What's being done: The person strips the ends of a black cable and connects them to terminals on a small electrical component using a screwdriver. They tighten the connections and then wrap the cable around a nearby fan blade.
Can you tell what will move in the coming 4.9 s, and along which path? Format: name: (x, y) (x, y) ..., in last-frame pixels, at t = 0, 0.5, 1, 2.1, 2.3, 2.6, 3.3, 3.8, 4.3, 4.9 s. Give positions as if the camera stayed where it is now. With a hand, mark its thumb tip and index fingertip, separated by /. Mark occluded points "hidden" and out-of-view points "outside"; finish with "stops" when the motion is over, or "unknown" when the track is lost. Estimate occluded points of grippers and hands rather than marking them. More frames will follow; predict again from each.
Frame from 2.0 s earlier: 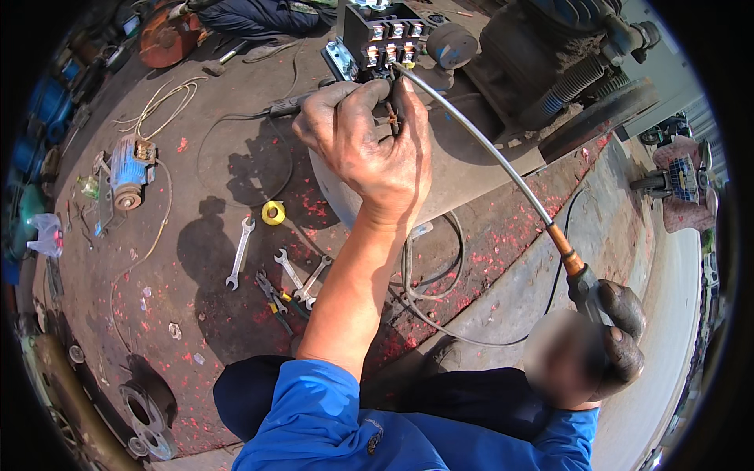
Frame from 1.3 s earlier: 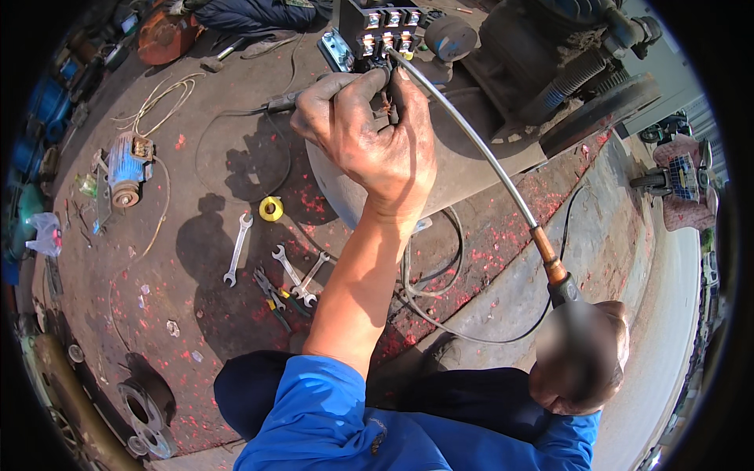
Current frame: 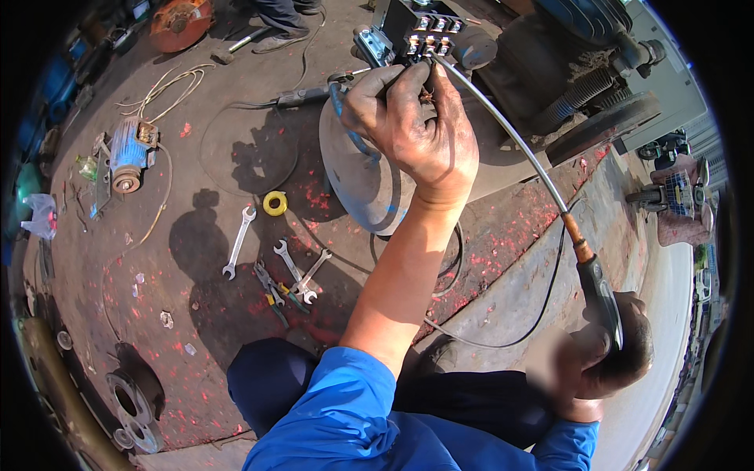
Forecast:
long screwdriver with orange and dark green handle: (565, 213) (548, 214) (521, 239) (519, 238) (525, 237) (520, 246) (556, 240) (447, 83) (449, 84) (496, 123)
black power cable: (442, 293) (435, 303) (416, 279) (405, 247) (405, 247) (405, 247) (452, 267) (479, 273) (447, 272) (443, 274)
left hand: (438, 75)/(427, 65) (435, 76)/(425, 67) (424, 88)/(419, 73) (447, 98)/(384, 30) (442, 91)/(384, 33) (446, 97)/(387, 32) (388, 98)/(380, 94) (389, 100)/(394, 87) (393, 119)/(398, 105) (429, 128)/(437, 114)
right hand: (583, 338)/(603, 305) (570, 310)/(604, 308) (520, 338)/(552, 296) (551, 319)/(532, 278) (523, 315)/(544, 254) (523, 319)/(531, 269) (540, 264)/(546, 252) (431, 111)/(448, 103) (415, 96)/(427, 87) (445, 125)/(452, 113)

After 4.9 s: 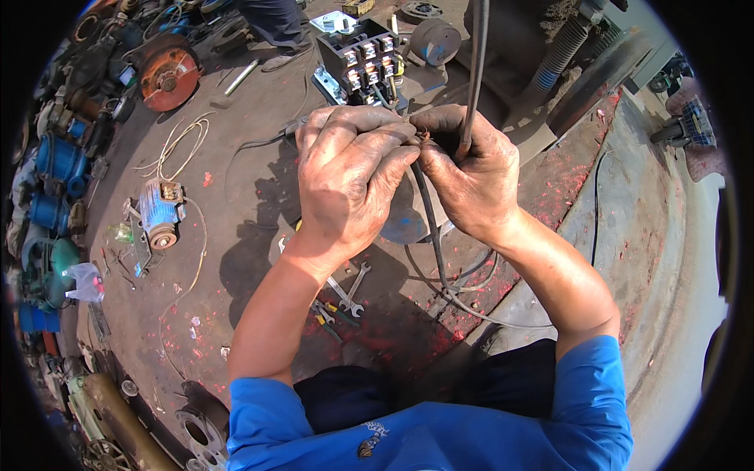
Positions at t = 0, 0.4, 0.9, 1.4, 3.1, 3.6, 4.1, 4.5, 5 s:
long screwdriver with orange and dark green handle: (469, 122) (536, 129) (472, 128) (474, 126) (440, 181) (470, 123) (461, 126) (436, 170) (491, 127)
right hand: (418, 141)/(421, 127) (467, 134)/(471, 131) (456, 150)/(469, 151) (439, 136)/(434, 162) (435, 148)/(440, 130) (434, 133)/(427, 160) (430, 135)/(437, 148) (433, 144)/(439, 133) (445, 127)/(444, 162)

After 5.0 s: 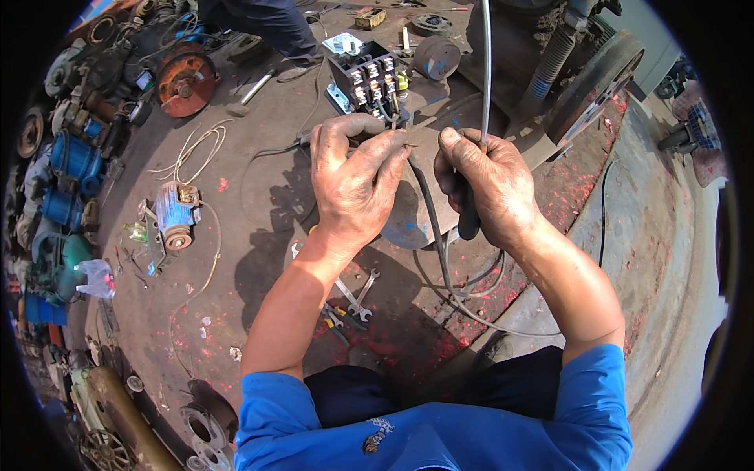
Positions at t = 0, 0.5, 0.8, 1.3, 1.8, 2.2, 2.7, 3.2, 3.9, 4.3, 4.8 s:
long screwdriver with orange and dark green handle: (484, 135) (509, 167) (511, 148) (427, 156) (422, 194) (482, 139) (457, 136) (457, 128) (521, 201) (531, 224) (534, 197)
black power cable: (451, 291) (463, 294) (471, 299) (447, 307) (432, 315) (456, 294) (454, 288) (462, 290) (465, 293) (467, 291) (425, 316)
left hand: (401, 151)/(400, 135) (365, 129)/(360, 134) (400, 144)/(396, 130) (407, 153)/(419, 133) (403, 159)/(413, 136) (402, 152)/(417, 138) (403, 152)/(415, 138) (398, 152)/(413, 138) (358, 131)/(347, 119) (371, 134)/(365, 130) (394, 140)/(377, 128)
right hand: (442, 136)/(443, 168) (481, 209)/(469, 170) (471, 173)/(471, 143) (437, 157)/(438, 139) (434, 156)/(434, 147) (444, 150)/(438, 168) (426, 150)/(423, 163) (425, 140)/(431, 163) (532, 270)/(537, 222) (573, 291)/(591, 268) (572, 281)/(594, 260)

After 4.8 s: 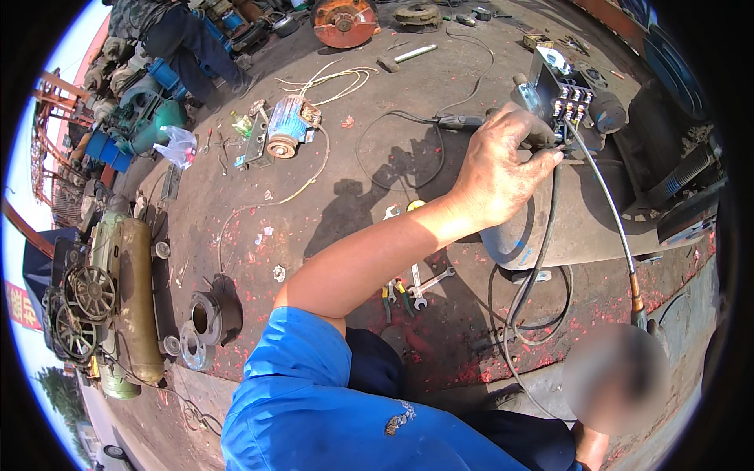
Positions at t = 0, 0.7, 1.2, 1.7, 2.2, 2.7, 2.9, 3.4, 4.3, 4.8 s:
long screwdriver with orange and dark green handle: (631, 271) (615, 273) (619, 274) (617, 267) (615, 267) (622, 263) (625, 261) (631, 265) (583, 274) (620, 263)
black power cable: (509, 323) (541, 308) (534, 313) (526, 319) (543, 314) (545, 308) (545, 309) (545, 310) (540, 317) (535, 321)
left hand: (559, 161)/(550, 144) (545, 144)/(540, 137) (544, 146)/(537, 139) (543, 144)/(536, 137) (543, 141)/(537, 138) (540, 139)/(535, 137) (541, 137)/(537, 138) (544, 128)/(540, 130) stops
right hand: (624, 359)/(649, 349) (605, 357)/(636, 352) (609, 358)/(637, 351) (615, 350)/(641, 348) (609, 345)/(637, 349) (622, 343)/(653, 341) (624, 345)/(655, 338) (629, 367)/(676, 344) (577, 371)/(569, 370) (605, 406)/(655, 369)

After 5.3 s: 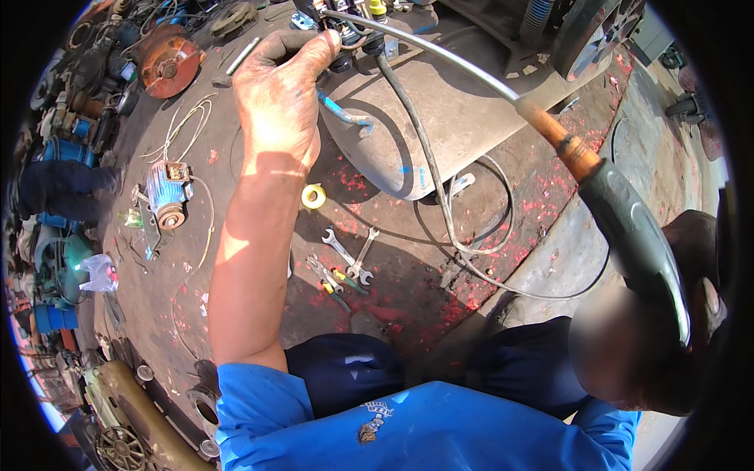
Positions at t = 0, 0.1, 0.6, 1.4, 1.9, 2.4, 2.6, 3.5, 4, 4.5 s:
long screwdriver with orange and dark green handle: (518, 101) (517, 96) (508, 103) (503, 130) (504, 137) (509, 134) (502, 145) (529, 197) (541, 201) (513, 187)
black power cable: (456, 245) (458, 244) (462, 242) (463, 242) (455, 244) (454, 248) (427, 252) stops
left hand: (335, 39)/(329, 36) (329, 38)/(324, 34) (327, 37)/(319, 35) (330, 35)/(320, 30) (323, 34)/(320, 39) (327, 30)/(323, 36) (321, 33)/(311, 45) (400, 33)/(463, 104) (352, 42)/(418, 96) (272, 53)/(299, 63)
right hand: (654, 299)/(688, 215) (663, 291)/(691, 208) (642, 280)/(660, 218) (591, 277)/(603, 235) (595, 301)/(653, 249) (556, 302)/(640, 238) (551, 287)/(600, 259) (539, 294)/(548, 246) (523, 280)/(532, 228) (495, 277)/(516, 218)

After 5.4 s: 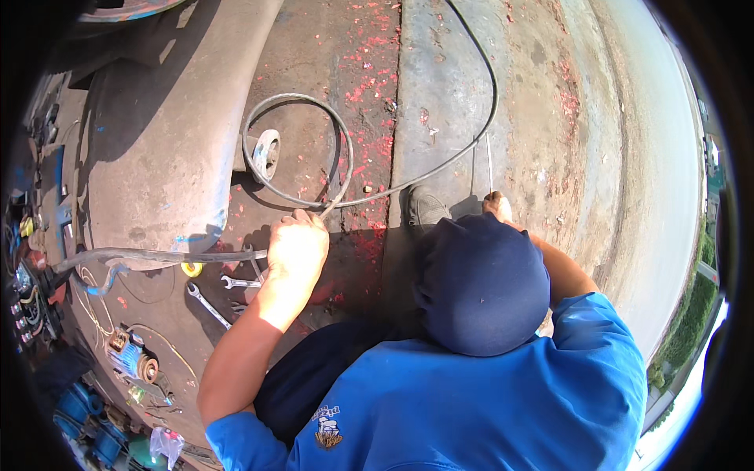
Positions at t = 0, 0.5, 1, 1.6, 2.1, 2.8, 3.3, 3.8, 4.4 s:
long screwdriver with orange and dark green handle: (491, 186) (520, 165) stops
black power cable: (330, 207) (400, 167) (359, 174) (244, 223) (242, 263) (228, 337) (216, 337) (154, 257) (143, 215)
left hand: (310, 230)/(306, 223) (364, 253)/(351, 242) (244, 334)/(225, 312) (204, 349)/(209, 357) (209, 355)/(189, 339) (267, 373)/(280, 378) (256, 393)/(266, 383) (166, 273)/(185, 271) (145, 258)/(150, 251)
right hand: (484, 197)/(488, 196) (414, 38)/(354, 66) outside (350, 22)/(348, 27) (333, 70)/(332, 72) (154, 150)/(159, 146) (125, 167)/(130, 175) (130, 194)/(138, 203) (126, 137)/(142, 146)

